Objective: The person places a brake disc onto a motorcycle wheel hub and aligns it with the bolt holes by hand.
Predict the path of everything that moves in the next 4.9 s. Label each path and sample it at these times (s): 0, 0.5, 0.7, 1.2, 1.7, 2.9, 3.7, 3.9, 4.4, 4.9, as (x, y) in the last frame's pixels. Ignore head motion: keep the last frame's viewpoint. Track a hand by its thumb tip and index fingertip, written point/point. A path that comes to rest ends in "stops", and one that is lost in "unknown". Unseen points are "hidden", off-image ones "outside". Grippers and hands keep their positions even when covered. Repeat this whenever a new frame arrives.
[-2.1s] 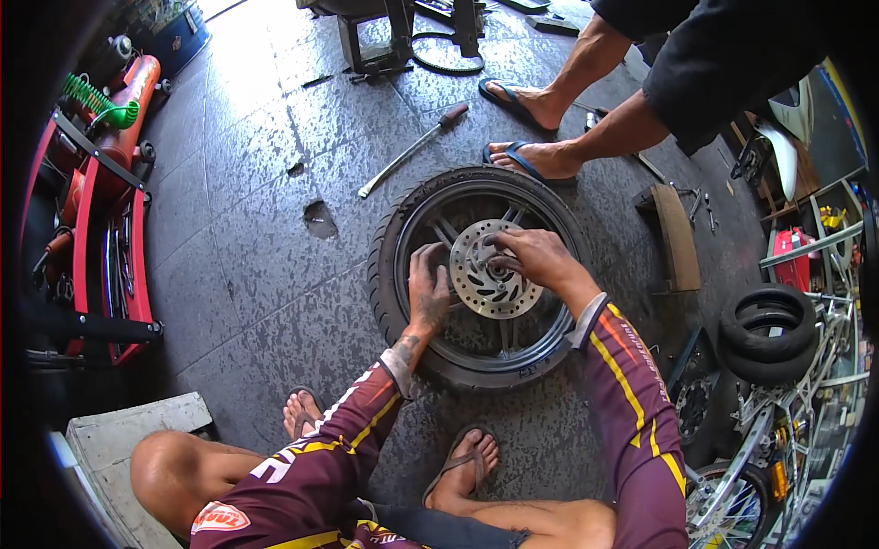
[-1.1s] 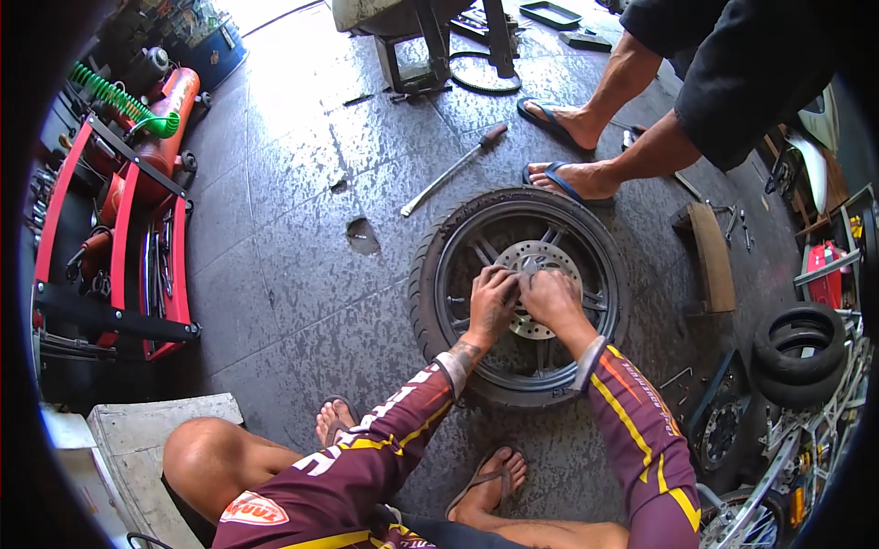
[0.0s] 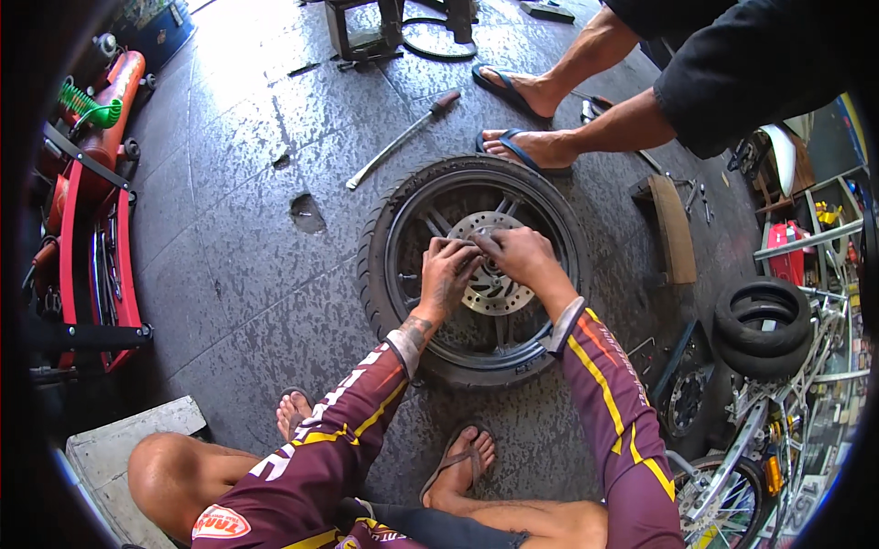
silver L-shaped hex key: (477, 246) (479, 250) (483, 246) (488, 249) (529, 242) (528, 246) hidden hidden hidden (527, 248)
left hand: (477, 262)/(474, 252) (478, 262)/(478, 250) (478, 263)/(478, 251) (480, 265)/(481, 253) (515, 260)/(516, 248) (516, 273)/(521, 255) (515, 266)/(518, 253) (514, 270)/(519, 259) (512, 270)/(512, 262) (518, 277)/(525, 252)
right hand: (474, 235)/(489, 247) (486, 242)/(495, 234) (493, 244)/(500, 238) (484, 253)/(494, 259) (528, 241)/(527, 235) (532, 250)/(537, 242) (522, 252)/(535, 252) (519, 256)/(524, 247) (519, 255)/(528, 254) (525, 262)/(533, 248)

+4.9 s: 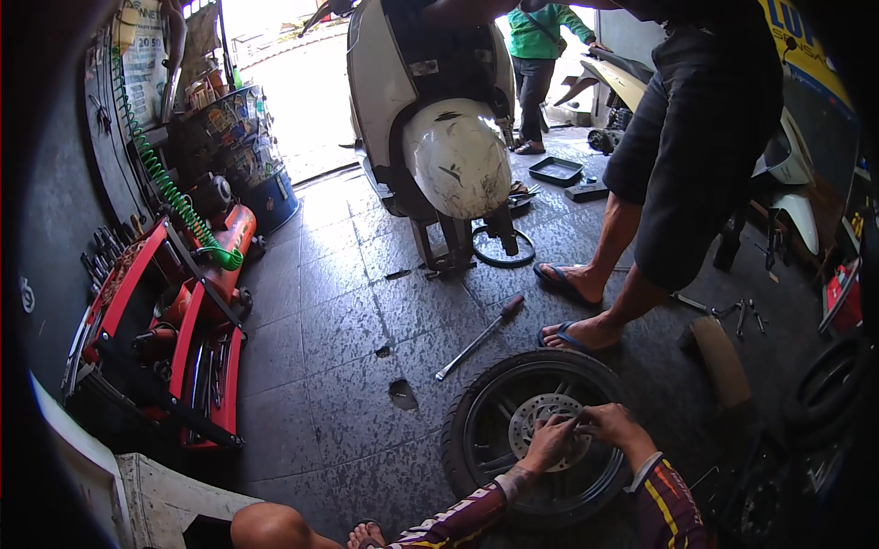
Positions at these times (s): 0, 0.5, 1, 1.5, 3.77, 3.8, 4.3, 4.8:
left hand: (574, 443)/(579, 423) (571, 441)/(575, 424) (574, 443)/(577, 425) (565, 437)/(567, 420) (468, 414)/(444, 404) stops
right hand: (574, 429)/(582, 417) (575, 426)/(585, 425) (583, 436)/(576, 424) (567, 418)/(572, 410) (587, 429)/(581, 415) (589, 432)/(579, 418) (589, 408)/(587, 426) (578, 430)/(579, 424)

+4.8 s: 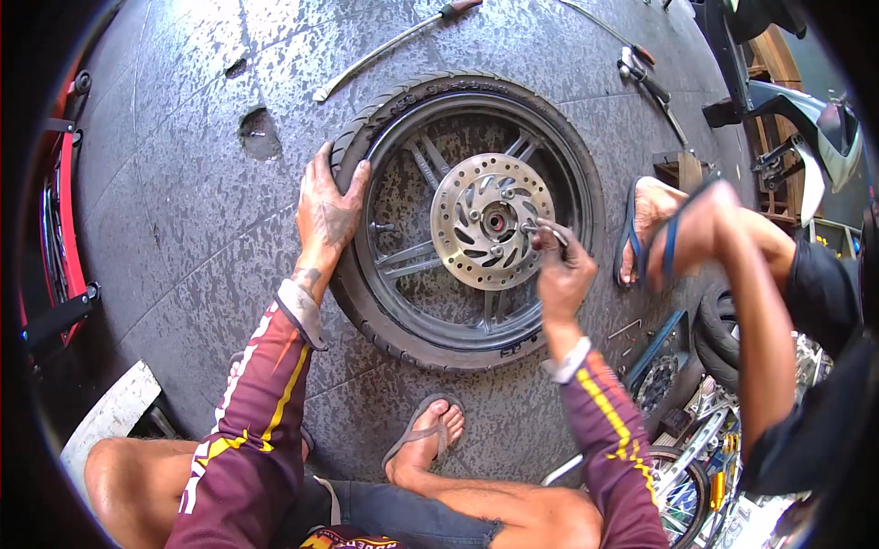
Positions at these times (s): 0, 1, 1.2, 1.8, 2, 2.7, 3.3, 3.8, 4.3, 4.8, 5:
silver L-shaped hex key: (545, 231) (548, 238) (547, 243) (527, 184) (516, 191) (503, 228) (530, 201) (499, 211) (532, 175) (490, 205) (517, 183)
right hand: (539, 229)/(540, 218) (563, 246)/(539, 227) (551, 247)/(536, 231) (533, 193)/(532, 175) (525, 194)/(524, 181) (520, 263)/(502, 227) (558, 223)/(545, 208) (540, 231)/(512, 211) (542, 214)/(517, 181) (524, 229)/(496, 214) (546, 196)/(529, 177)

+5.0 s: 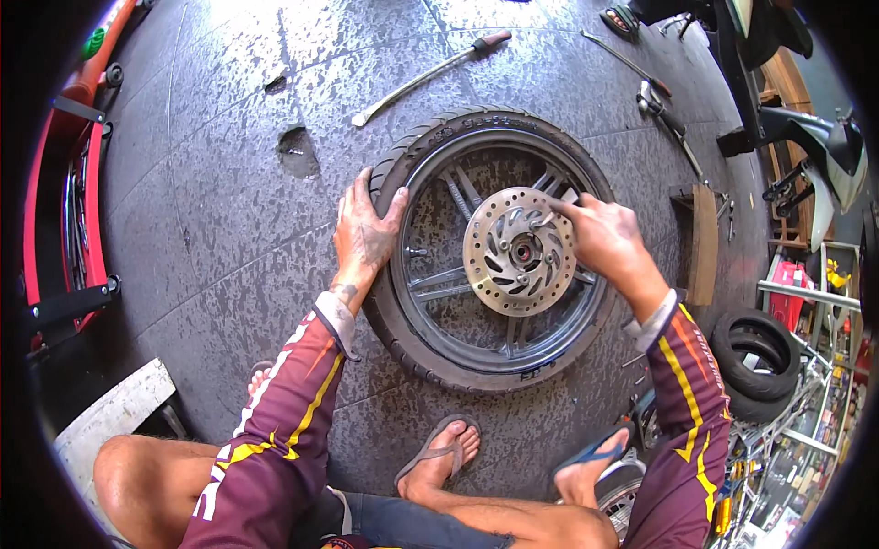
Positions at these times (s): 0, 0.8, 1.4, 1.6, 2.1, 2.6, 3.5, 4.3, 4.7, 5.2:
silver L-shaped hex key: (543, 218) (555, 219) (551, 226) (519, 246) (510, 244) (504, 229) (534, 225) (524, 279) (509, 294) (496, 285)
right hand: (569, 231)/(554, 213) (590, 221)/(564, 206) (594, 242)/(568, 227) (550, 267)/(520, 255) (539, 261)/(519, 256) (538, 248)/(512, 238) (536, 229)/(548, 220) (532, 285)/(535, 267) (511, 331)/(496, 296) (521, 317)/(501, 293)

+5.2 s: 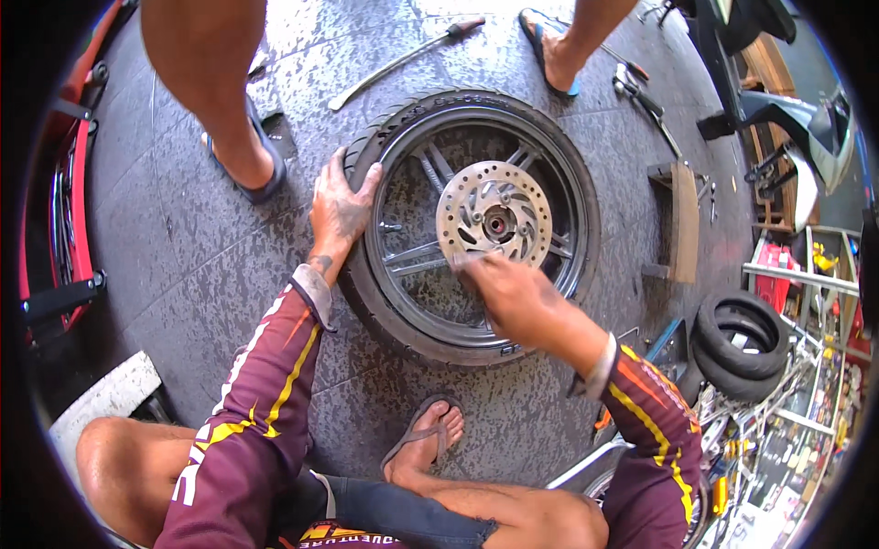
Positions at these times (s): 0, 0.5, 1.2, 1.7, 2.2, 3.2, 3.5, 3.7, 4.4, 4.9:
motorcycle wheel with black tire and brake disc: (489, 224) (494, 224) (490, 223) (476, 216) (460, 201) (483, 219) (491, 224) (486, 223) (501, 226) (494, 234)
silver L-shaped hex key: (475, 257) (517, 246) (481, 265) (462, 254) (463, 254) (466, 254) (489, 242) (504, 234) (494, 259) (499, 277)
left hand: (380, 165)/(345, 147) (377, 164)/(342, 146) (374, 166)/(339, 150) (362, 157)/(331, 141) (352, 151)/(327, 135) (362, 161)/(329, 145) (374, 162)/(338, 144) (372, 163)/(336, 145) (412, 315)/(418, 273) (428, 376)/(448, 326)
right hand: (502, 288)/(480, 264) (535, 280)/(522, 253) (502, 299)/(486, 284) (483, 289)/(469, 248) (435, 245)/(437, 230) (440, 295)/(437, 273) (461, 220)/(450, 205) (515, 203)/(507, 182) (483, 292)/(484, 265) (494, 303)/(504, 288)

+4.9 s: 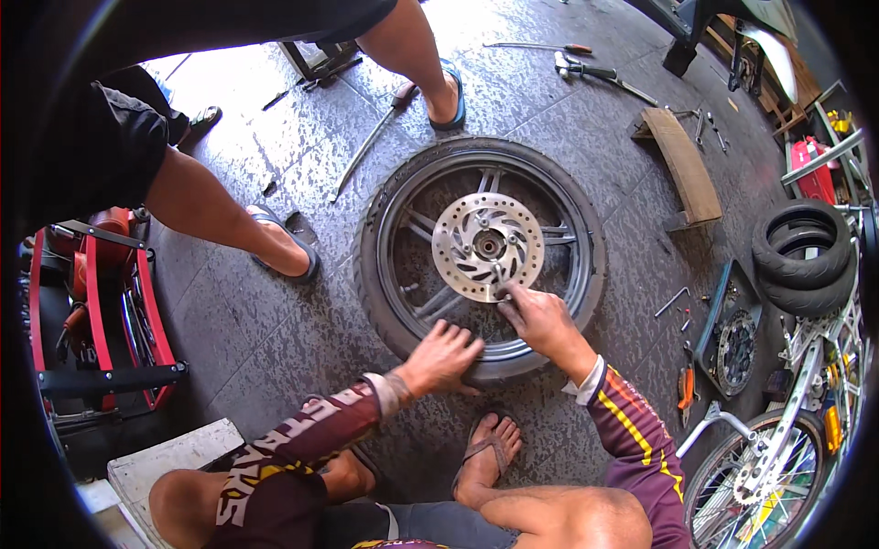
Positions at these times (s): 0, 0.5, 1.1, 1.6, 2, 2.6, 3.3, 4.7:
motorcycle wheel with black tire and brake disc: (486, 248) (549, 271) (539, 271) (538, 274) (538, 271) (542, 272) (540, 268) (538, 254)
silver L-shaped hex key: (501, 283) (580, 299) (577, 292) (574, 286) (551, 303) (554, 304) (558, 304) hidden
left hand: (476, 395)/(481, 344) (574, 387)/(572, 349) (558, 407)/(560, 356) (560, 407)/(563, 356) (553, 409)/(558, 361) (562, 405)/(565, 354) (559, 403)/(562, 353) (426, 236)/(409, 205)
right hand: (505, 306)/(510, 291) (570, 310)/(580, 308) (509, 281)/(495, 258) (584, 283)/(588, 274) (532, 338)/(538, 324) (543, 256)/(535, 244) (549, 331)/(561, 320) (546, 276)/(534, 290)

